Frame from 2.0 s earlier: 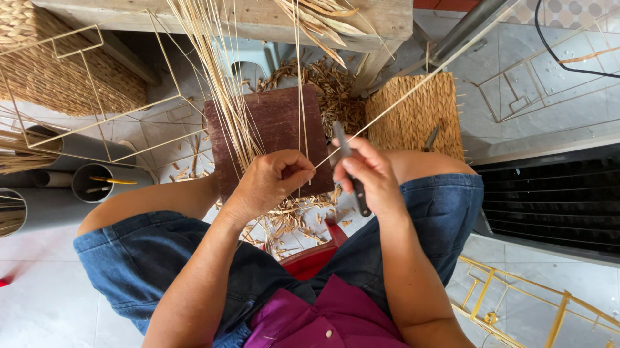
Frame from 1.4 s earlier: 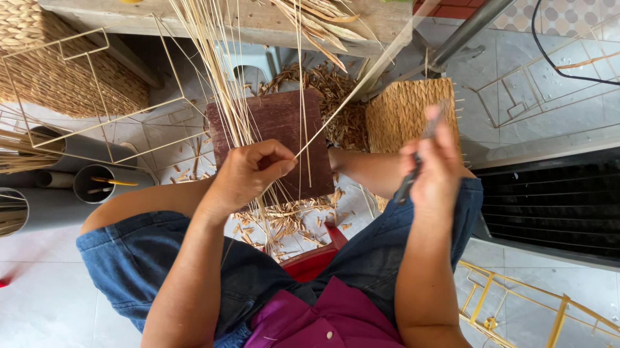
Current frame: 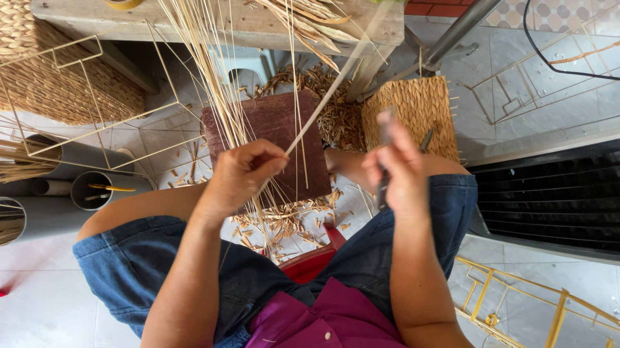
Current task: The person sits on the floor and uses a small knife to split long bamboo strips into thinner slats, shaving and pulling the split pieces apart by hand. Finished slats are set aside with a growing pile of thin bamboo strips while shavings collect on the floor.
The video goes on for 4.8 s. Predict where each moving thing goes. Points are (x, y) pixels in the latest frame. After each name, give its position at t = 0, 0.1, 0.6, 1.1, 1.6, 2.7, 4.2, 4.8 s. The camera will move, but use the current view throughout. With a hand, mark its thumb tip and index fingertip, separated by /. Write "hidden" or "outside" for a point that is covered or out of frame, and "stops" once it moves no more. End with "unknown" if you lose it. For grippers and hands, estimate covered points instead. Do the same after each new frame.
small black-handled knife: (385, 159) (343, 173) (377, 159) (381, 164) (344, 175) (381, 158) (357, 164) (416, 152)
long thin bamboo strip: (312, 121) (328, 133) (363, 136) (240, 125) (232, 137) (235, 129) (261, 141) (228, 123)
left hand: (283, 163)/(285, 160) (299, 170)/(299, 168) (298, 181)/(297, 179) (244, 127)/(242, 125) (292, 140)/(293, 135) (237, 129)/(243, 130) (274, 139)/(279, 140) (208, 126)/(216, 126)
right hand: (385, 149)/(386, 118) (342, 169)/(337, 137) (378, 151)/(374, 128) (383, 159)/(372, 136) (342, 165)/(338, 133) (384, 147)/(391, 117) (357, 155)/(355, 127) (423, 137)/(434, 109)

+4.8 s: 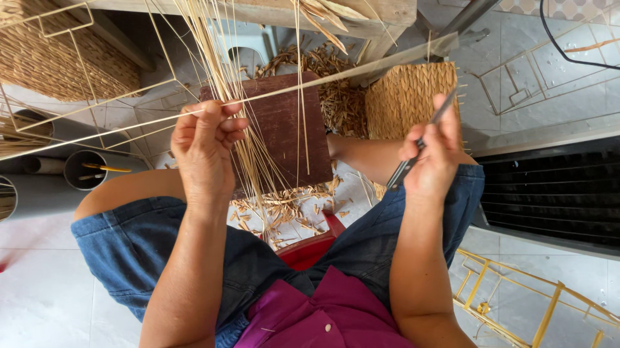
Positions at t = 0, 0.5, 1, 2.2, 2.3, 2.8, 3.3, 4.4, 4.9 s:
small black-handled knife: (421, 141) (348, 159) (347, 159) (344, 159) (346, 159) (341, 163) (353, 155) (449, 124) (451, 130)
long thin bamboo strip: (228, 103) (273, 131) (255, 130) (250, 138) (255, 134) (262, 136) (254, 131) outside hidden
left hand: (207, 106)/(215, 107) (288, 130)/(293, 126) (285, 129)/(290, 125) (291, 134)/(298, 126) (290, 132)/(297, 125) (293, 133)/(301, 126) (277, 127)/(287, 121) outside outside
right hand: (429, 126)/(442, 97) (343, 149)/(336, 122) (345, 147)/(341, 121) (341, 148)/(335, 119) (345, 147)/(342, 118) (338, 152)/(334, 122) (352, 143)/(351, 113) (456, 112)/(463, 92) (457, 117)/(460, 100)

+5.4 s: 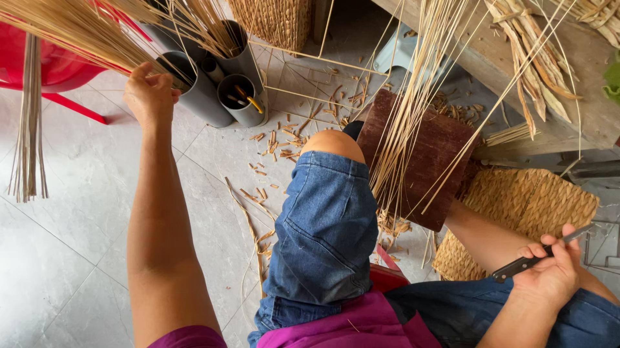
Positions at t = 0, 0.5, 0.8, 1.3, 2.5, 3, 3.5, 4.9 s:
small black-handled knife: (544, 251) (543, 253) (542, 256) (514, 250) (436, 231) (447, 230) (457, 232) (546, 331)
left hand: (163, 70)/(153, 59) (141, 23)/(145, 34) (169, 58)/(172, 62) (175, 49)/(161, 47) (412, 93)/(403, 93) unknown
right hand: (559, 245)/(570, 234) (556, 246)/(566, 231) (557, 247)/(567, 235) (528, 240)/(542, 227) (440, 219)/(437, 201) (453, 216)/(451, 199) (465, 218)/(462, 199) (554, 325)/(560, 293)

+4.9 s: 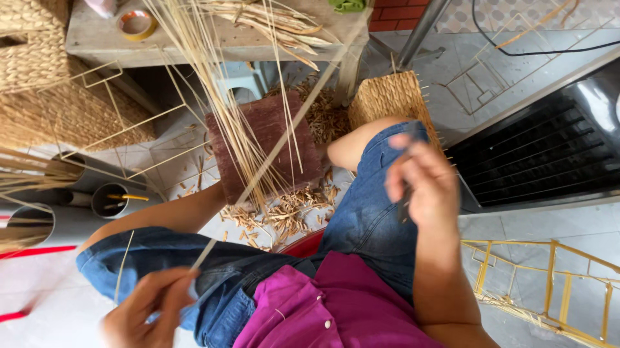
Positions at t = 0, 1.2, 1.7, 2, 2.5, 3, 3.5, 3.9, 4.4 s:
small black-handled knife: (409, 174) (353, 203) (371, 183) (426, 159) (402, 171) (303, 218) (333, 204) (320, 203) (381, 174)
long thin bamboo strip: (247, 191) (291, 208) (286, 215) (235, 215) (267, 202) (306, 186) (313, 188) (310, 193) (305, 198)
left hand: (186, 286)/(188, 275) (252, 249)/(254, 240) (240, 251)/(241, 244) (192, 250)/(197, 242) outside (258, 210)/(257, 205) (291, 229)/(295, 221) (288, 222)/(294, 214) (243, 249)/(250, 239)
right hand: (408, 166)/(396, 144) (355, 203)/(338, 184) (369, 169)/(356, 159) (432, 143)/(425, 127) (405, 158)/(392, 145) (306, 222)/(291, 191) (327, 194)/(315, 182) (320, 200)/(309, 187) (379, 161)/(371, 147)

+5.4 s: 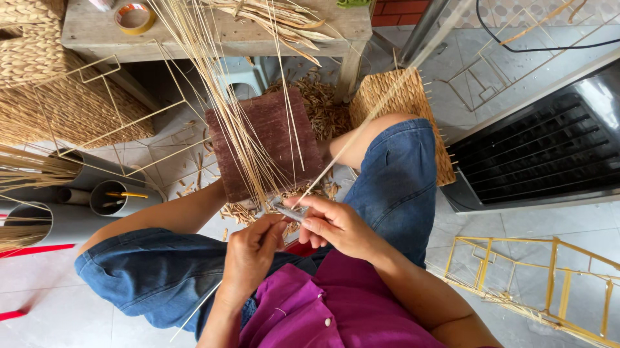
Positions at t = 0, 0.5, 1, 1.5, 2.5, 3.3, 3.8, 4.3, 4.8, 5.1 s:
small black-handled knife: (302, 218) (370, 182) (466, 153) (307, 214) (435, 165) (380, 178) (468, 152) (307, 213) (387, 174) (449, 155)
long thin bamboo strip: (315, 184) (318, 193) (275, 177) (352, 167) (261, 170) (331, 183) (267, 206) (339, 161) (327, 186) (314, 199)
left hand: (280, 225)/(286, 218) (265, 242)/(272, 233) (219, 249)/(227, 239) (283, 232)/(288, 223) (236, 236)/(245, 227) (253, 257)/(260, 248) (195, 268)/(204, 259) (273, 231)/(281, 225) (252, 250)/(260, 244) (220, 259)/(230, 251)
right hand: (309, 219)/(294, 198) (366, 170)/(355, 159) (473, 133)/(474, 115) (311, 216)/(297, 201) (440, 140)/(436, 121) (377, 163)/(367, 151) (478, 132)/(480, 116) (315, 216)/(299, 197) (384, 160)/(373, 150) (457, 137)/(457, 120)

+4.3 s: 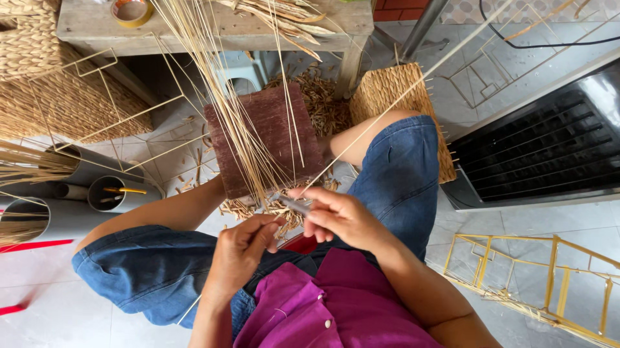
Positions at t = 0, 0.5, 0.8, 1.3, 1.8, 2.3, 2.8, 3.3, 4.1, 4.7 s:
small black-handled knife: (306, 210) (387, 172) (450, 152) (368, 186) (347, 190) (464, 148) (308, 214) (312, 209) (454, 149) (383, 150)
long thin bamboo strip: (339, 158) (326, 183) (314, 196) (291, 172) (323, 180) (264, 209) (326, 172) (342, 173) (184, 195) (265, 89)
left hand: (272, 228)/(280, 222) (251, 247)/(259, 241) (218, 256)/(228, 247) (249, 235)/(258, 227) (264, 242)/(273, 239) (213, 261)/(223, 255) (281, 232)/(288, 228) (280, 236)/(288, 228) (182, 235)/(196, 229) (268, 100)/(274, 97)
right hand: (315, 213)/(299, 194) (384, 157)/(373, 147) (459, 134)/(458, 117) (362, 180)/(349, 161) (342, 181)/(329, 171) (473, 129)/(474, 110) (319, 214)/(302, 195) (319, 208)/(307, 197) (463, 131)/(463, 113) (387, 136)/(380, 124)

